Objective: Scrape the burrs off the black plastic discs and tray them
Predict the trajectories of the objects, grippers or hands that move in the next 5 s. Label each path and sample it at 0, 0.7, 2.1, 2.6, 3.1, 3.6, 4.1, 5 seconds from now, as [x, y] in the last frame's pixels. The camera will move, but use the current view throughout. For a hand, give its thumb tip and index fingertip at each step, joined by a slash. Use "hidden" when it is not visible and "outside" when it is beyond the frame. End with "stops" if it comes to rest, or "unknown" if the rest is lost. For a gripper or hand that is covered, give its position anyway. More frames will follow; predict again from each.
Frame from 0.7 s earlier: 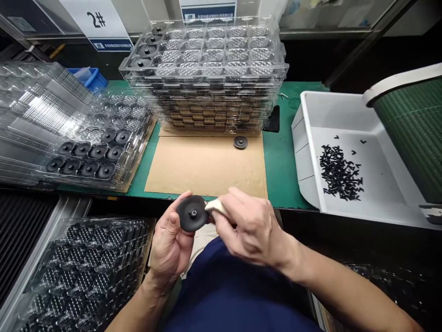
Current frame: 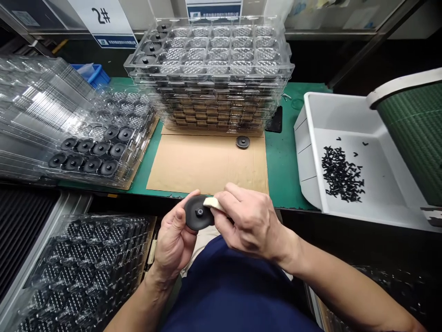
black plastic disc: [199, 213] [196, 210] [206, 215] [200, 210] [205, 226] [209, 225] [198, 205] [196, 227]
cream-white scraping block: [212, 203] [212, 213] [215, 202] [215, 199] [202, 215] [207, 208] [204, 218] [191, 219]
left hand: [184, 206]/[197, 193] [183, 202]/[197, 192] [192, 205]/[206, 195] [180, 202]/[197, 192] [195, 203]/[212, 206] [198, 204]/[214, 211] [189, 211]/[192, 188] [185, 204]/[204, 202]
right hand: [217, 212]/[220, 220] [219, 214]/[223, 223] [218, 210]/[221, 217] [216, 212]/[220, 214] [212, 216]/[211, 214] [213, 214]/[218, 214] [208, 222]/[216, 228] [207, 218]/[205, 218]

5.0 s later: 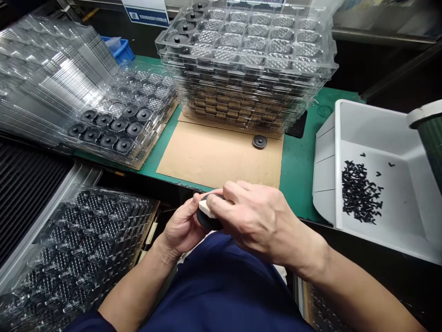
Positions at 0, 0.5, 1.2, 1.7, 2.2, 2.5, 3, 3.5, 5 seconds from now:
black plastic disc: [208, 217] [203, 194] [201, 198] [205, 201] [209, 223] [210, 223] [210, 215] [210, 195] [219, 200]
cream-white scraping block: [206, 208] [222, 196] [213, 209] [219, 204] [205, 218] [205, 217] [214, 206] [215, 203] [260, 166]
left hand: [201, 193]/[218, 194] [201, 205]/[196, 178] [190, 193]/[200, 178] [194, 193]/[205, 180] [201, 197]/[225, 205] [201, 197]/[222, 199] [203, 194]/[222, 197] [213, 214]/[203, 179] [220, 194]/[223, 187]
right hand: [222, 210]/[219, 210] [225, 208]/[234, 219] [221, 211]/[233, 220] [225, 209]/[233, 218] [220, 218]/[217, 220] [221, 217]/[219, 216] [223, 212]/[226, 215] [218, 216]/[221, 220] [258, 168]/[261, 171]

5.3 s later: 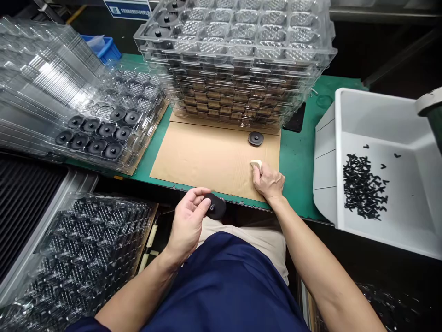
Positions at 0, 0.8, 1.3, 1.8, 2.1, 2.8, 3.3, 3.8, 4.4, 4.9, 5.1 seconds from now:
left hand: [211, 198]/[209, 192] [203, 218]/[207, 227] [205, 217]/[207, 222] [205, 215]/[204, 215] [205, 215]/[202, 213] [205, 216]/[200, 212] [205, 217]/[201, 211] [205, 217]/[203, 211] stops

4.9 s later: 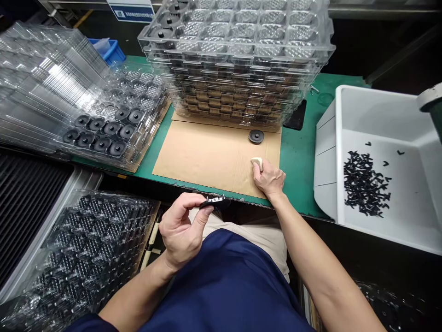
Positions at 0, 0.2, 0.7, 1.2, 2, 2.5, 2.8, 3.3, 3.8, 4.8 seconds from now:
black plastic disc: [215, 202] [216, 202] [216, 202] [218, 205] [218, 205] [215, 203] [211, 202] [211, 198] [208, 202] [238, 212]
cream-white scraping block: [257, 162] [257, 162] [257, 163] [257, 162] [257, 162] [257, 163] [257, 163] [225, 202] [228, 201] [267, 194]
left hand: [208, 209]/[206, 203] [208, 209]/[206, 203] [209, 209]/[206, 204] [211, 212]/[209, 207] [212, 212]/[208, 208] [208, 210]/[206, 203] [203, 204]/[201, 197] [205, 195]/[204, 193] [204, 195]/[203, 194] [233, 236]/[227, 180]
right hand: [256, 165]/[260, 168] [256, 164]/[260, 168] [256, 164]/[260, 168] [256, 165]/[260, 168] [256, 165]/[259, 167] [256, 165]/[259, 167] [257, 164]/[259, 168] [229, 212]/[229, 213] [225, 200]/[227, 206] [265, 196]/[250, 200]

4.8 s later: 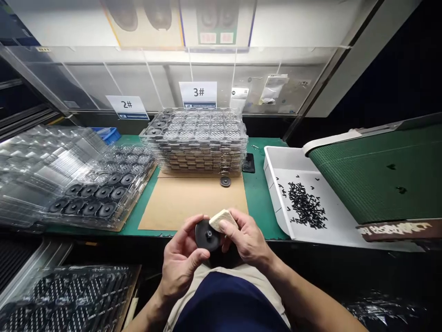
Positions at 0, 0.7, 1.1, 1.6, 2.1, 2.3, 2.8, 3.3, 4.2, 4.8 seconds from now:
black plastic disc: [208, 235] [196, 237] [195, 244] [188, 238] [183, 238] [183, 248] [171, 240] [167, 231] [176, 251] [173, 238]
cream-white scraping block: [222, 220] [213, 239] [208, 224] [203, 236] [195, 226] [179, 237] [180, 236] [179, 232] [171, 238] [202, 216]
left hand: [205, 249]/[200, 217] [185, 230]/[194, 217] [183, 229]/[198, 224] [178, 230]/[192, 225] [171, 231]/[185, 225] [172, 231]/[189, 232] [158, 232]/[175, 221] [162, 238]/[163, 217] [163, 243]/[181, 233] [165, 249]/[165, 221]
right hand: [218, 221]/[216, 228] [215, 241]/[222, 248] [212, 237]/[217, 245] [205, 236]/[213, 243] [197, 234]/[202, 237] [189, 239]/[191, 235] [187, 234]/[193, 235] [177, 233]/[187, 236] [185, 235]/[185, 235] [201, 227]/[202, 226]

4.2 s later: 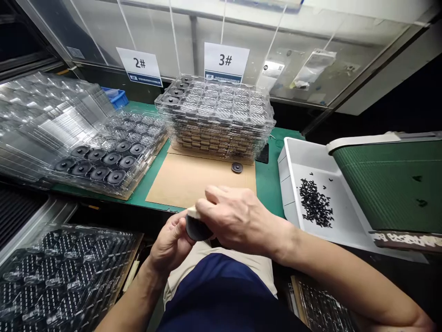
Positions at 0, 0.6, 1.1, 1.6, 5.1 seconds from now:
black plastic disc: [198, 227] [195, 214] [239, 238] [320, 292] hidden
cream-white scraping block: [193, 213] [226, 196] hidden hidden hidden
left hand: [186, 217]/[202, 210] [188, 224]/[185, 195] unknown
right hand: [208, 212]/[208, 212] [225, 207]/[224, 206] [243, 245]/[250, 258] [325, 300]/[325, 315] unknown

